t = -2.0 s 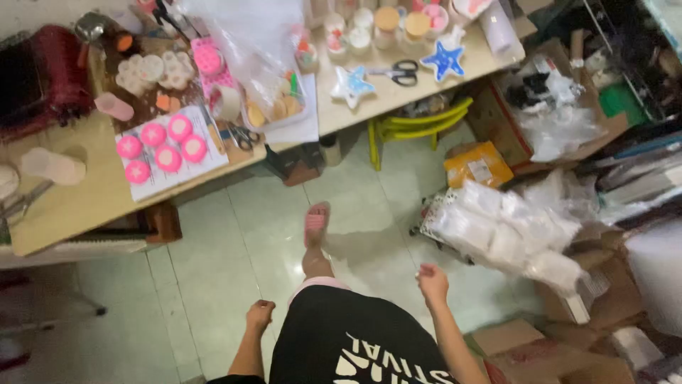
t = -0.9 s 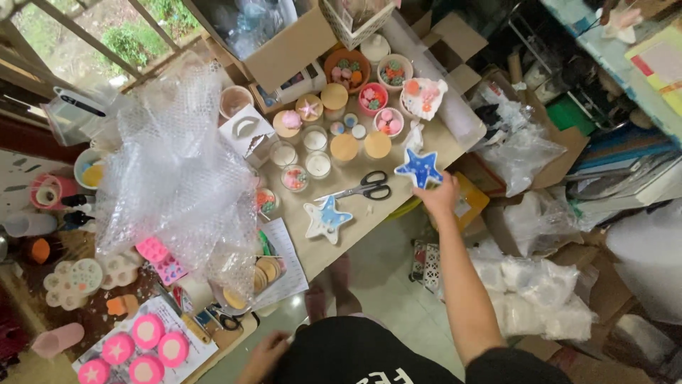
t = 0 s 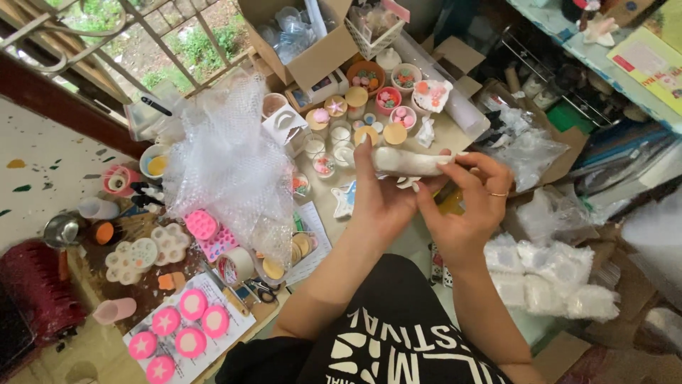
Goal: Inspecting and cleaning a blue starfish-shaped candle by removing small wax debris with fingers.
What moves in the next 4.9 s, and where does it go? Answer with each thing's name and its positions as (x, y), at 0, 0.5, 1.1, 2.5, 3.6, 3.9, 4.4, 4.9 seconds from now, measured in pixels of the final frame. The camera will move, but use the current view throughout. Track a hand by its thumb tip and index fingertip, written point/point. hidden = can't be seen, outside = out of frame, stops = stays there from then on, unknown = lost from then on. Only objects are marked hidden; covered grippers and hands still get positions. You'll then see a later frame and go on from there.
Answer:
blue starfish-shaped candle: (405, 162) (417, 152) (403, 138) (389, 127) (396, 154) (393, 155) (390, 158) (387, 167)
clear plastic film: hidden hidden hidden (423, 160) (438, 217) (428, 217) (432, 217) (435, 216)
left hand: (362, 139)/(415, 142) (366, 145)/(404, 137) (345, 136)/(399, 127) (361, 138)/(354, 119) (398, 203)/(350, 132) (390, 206)/(344, 132) (386, 205)/(340, 134) (393, 218)/(343, 152)
right hand: (422, 185)/(444, 165) (432, 164)/(448, 160) (421, 145)/(449, 133) (428, 174)/(428, 170) (463, 188)/(423, 204) (437, 204)/(422, 214) (456, 203)/(428, 202) (456, 207)/(445, 212)

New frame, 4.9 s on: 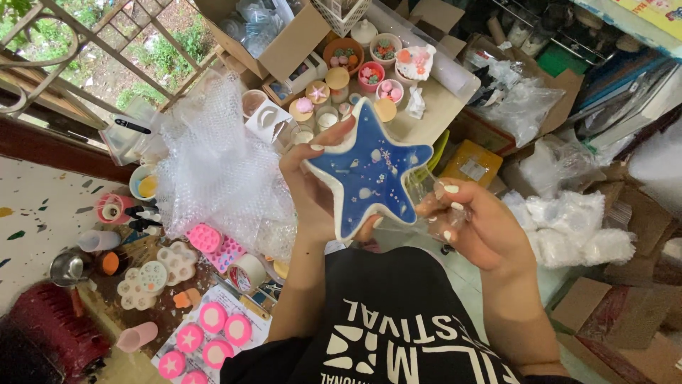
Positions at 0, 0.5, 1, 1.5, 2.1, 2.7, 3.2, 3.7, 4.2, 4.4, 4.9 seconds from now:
blue starfish-shaped candle: (369, 171) (375, 173) (372, 163) (365, 150) (392, 186) (401, 191) (393, 190) (367, 173) (355, 166) (352, 164) (347, 167)
clear plastic film: (432, 203) (443, 203) (444, 192) (431, 163) (415, 198) (426, 189) (422, 187) (402, 189) (403, 188) (415, 171) (405, 170)
left hand: (384, 217)/(321, 149) (393, 220)/(329, 158) (388, 215)/(328, 144) (373, 183)/(324, 126) (388, 201)/(402, 132) (375, 193)/(418, 148) (369, 207)/(411, 145) (378, 204)/(359, 128) (368, 182)/(333, 128) (349, 177)/(337, 121) (339, 182)/(336, 124)
right hand: (454, 191)/(442, 197) (466, 189)/(460, 199) (479, 164)/(464, 174) (447, 192)/(429, 150) (411, 192)/(406, 182) (419, 167)/(419, 173) (438, 163)/(440, 181) (392, 210)/(422, 185) (417, 209)/(426, 214) (427, 190)/(432, 192) (420, 171)/(426, 165)

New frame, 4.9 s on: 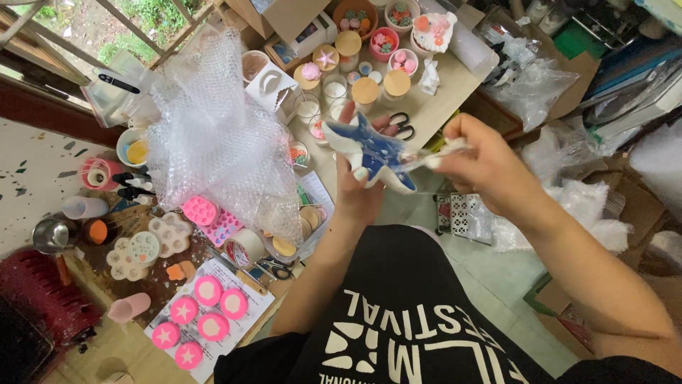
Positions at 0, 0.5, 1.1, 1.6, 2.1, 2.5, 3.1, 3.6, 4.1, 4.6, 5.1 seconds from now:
blue starfish-shaped candle: (369, 151) (373, 159) (370, 166) (375, 184) (364, 195) (375, 201) (411, 160) (534, 51) (529, 63) (536, 67) (529, 64)
clear plastic film: (432, 157) (428, 170) (429, 169) (453, 168) (490, 152) (479, 153) hidden hidden hidden hidden hidden
left hand: (363, 169)/(356, 103) (384, 192)/(358, 104) (376, 217)/(333, 114) (320, 214)/(376, 114) (313, 164)/(377, 131) (305, 189)/(404, 139) (355, 126)/(440, 131) (478, 5)/(557, 24) (481, 30)/(545, 50) (506, 31)/(556, 42) (503, 27)/(539, 34)
right hand: (449, 159)/(455, 153) (408, 188)/(408, 196) (422, 174)/(436, 177) (465, 169)/(474, 177) (507, 138)/(514, 154) (487, 137)/(469, 121) (487, 186)/(481, 186) outside (564, 26)/outside outside (572, 10)/outside

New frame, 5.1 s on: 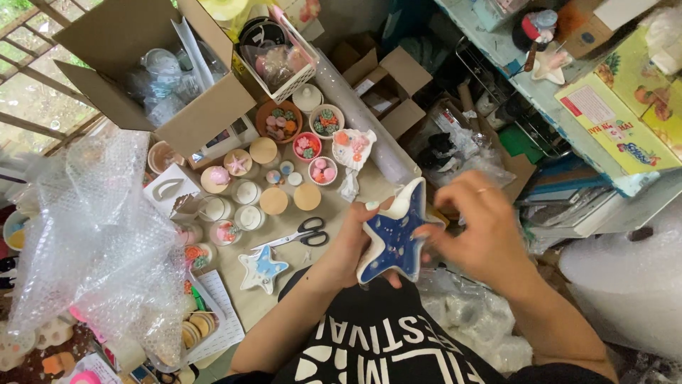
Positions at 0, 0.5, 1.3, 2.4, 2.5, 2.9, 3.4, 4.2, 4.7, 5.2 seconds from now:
blue starfish-shaped candle: (399, 237) (397, 240) (396, 245) (397, 243) (397, 243) (395, 249) (398, 253) (401, 254) (360, 254) (380, 244)
left hand: (373, 201)/(417, 202) (381, 205)/(422, 221) (383, 208)/(425, 229) (366, 204)/(418, 208) (366, 207)/(418, 209) (369, 212)/(419, 218) (355, 203)/(416, 224) (366, 211)/(421, 224) (306, 206)/(387, 222) (320, 204)/(398, 208)
right hand: (425, 212)/(450, 196) (432, 212)/(449, 212) (419, 223)/(432, 214) (457, 201)/(451, 198) (455, 205)/(443, 205) (421, 221)/(434, 226) (438, 225)/(444, 237) (440, 225)/(453, 229) (547, 157)/(551, 162) (598, 171)/(612, 171)

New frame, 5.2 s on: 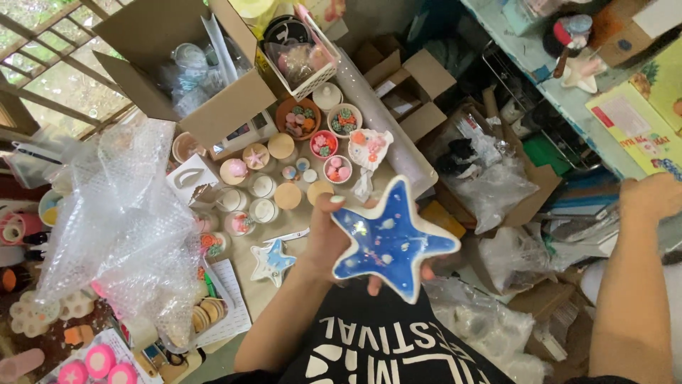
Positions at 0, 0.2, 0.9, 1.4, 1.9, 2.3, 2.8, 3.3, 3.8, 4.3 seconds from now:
blue starfish-shaped candle: (392, 240) (406, 245) (418, 261) (413, 255) (410, 259) (410, 262) (406, 252) (387, 243) (393, 253) (404, 256)
small clear tape scrap: hidden hidden (416, 219) (443, 189) (459, 207) (495, 175) (479, 182) hidden hidden hidden
left hand: (334, 195)/(413, 205) (363, 201)/(427, 211) (411, 225)/(423, 220) (404, 247)/(419, 213) (393, 220)/(433, 227) (376, 204)/(431, 233) (368, 202)/(428, 215) (348, 182)/(433, 203) (360, 184)/(456, 215) (367, 189)/(426, 227)
right hand: (633, 183)/(649, 184) (633, 164)/(637, 160) (432, 233)/(427, 227) (447, 199)/(439, 206) (474, 182)/(473, 196) (491, 180)/(489, 183) (473, 191)/(471, 201) (484, 183)/(478, 197) (524, 160)/(523, 150) (444, 215)/(438, 203)

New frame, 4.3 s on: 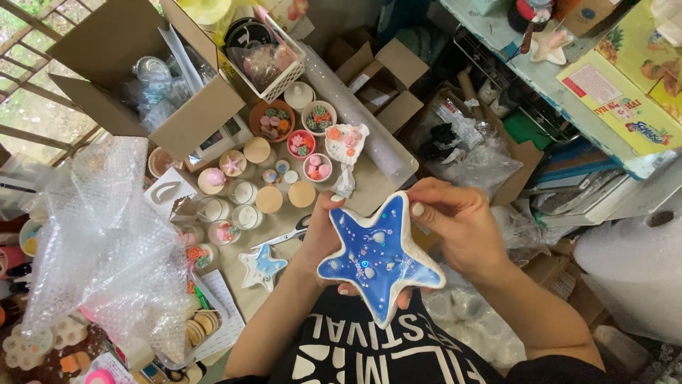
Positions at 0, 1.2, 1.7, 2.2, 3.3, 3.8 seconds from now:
blue starfish-shaped candle: (378, 256) (368, 239) (363, 214) (383, 223) (373, 222) (332, 198)
left hand: (336, 193)/(398, 224) (316, 187)/(405, 188) (309, 187)/(380, 169) (342, 225)/(382, 176) (329, 190)/(394, 183) (265, 172)/(332, 137)
right hand: (412, 211)/(405, 199) (470, 152)/(462, 169) (610, 135)/(608, 130) (399, 219)/(424, 196) (441, 206)/(428, 210) (438, 199)/(429, 195)

